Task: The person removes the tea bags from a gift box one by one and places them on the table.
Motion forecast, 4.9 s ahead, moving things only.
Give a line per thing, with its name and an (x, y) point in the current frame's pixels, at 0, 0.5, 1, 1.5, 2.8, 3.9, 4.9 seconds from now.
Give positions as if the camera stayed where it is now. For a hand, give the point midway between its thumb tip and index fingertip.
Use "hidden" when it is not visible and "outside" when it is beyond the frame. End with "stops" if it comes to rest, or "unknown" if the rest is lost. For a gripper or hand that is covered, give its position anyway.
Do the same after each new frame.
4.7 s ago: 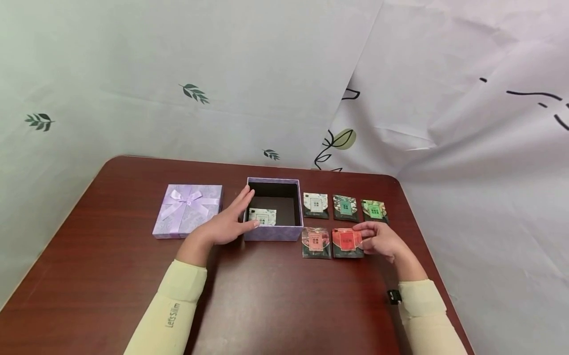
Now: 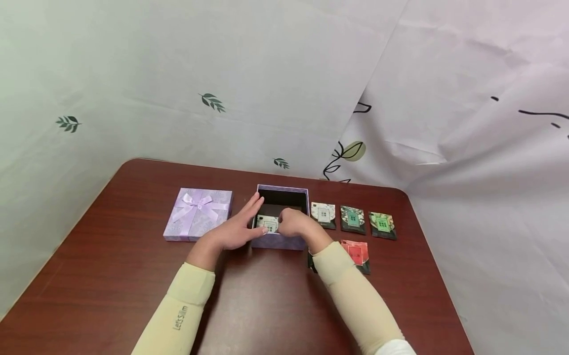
white tea bag packet: (269, 226) (267, 226) (267, 226) (269, 224) (276, 217) (305, 218) (335, 230)
right hand: (275, 228) (272, 227) (270, 227) (267, 223) (271, 219) (304, 220) (337, 232)

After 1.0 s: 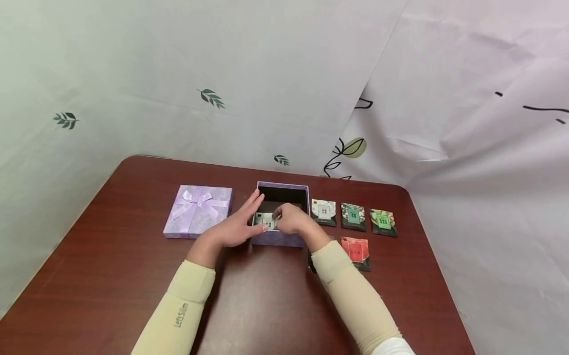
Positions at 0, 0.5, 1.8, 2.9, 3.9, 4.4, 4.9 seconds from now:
white tea bag packet: (267, 223) (269, 221) (276, 214) (305, 215) (336, 227) (358, 237) (379, 247)
right hand: (270, 224) (267, 220) (271, 216) (305, 217) (337, 229) (361, 238) (382, 248)

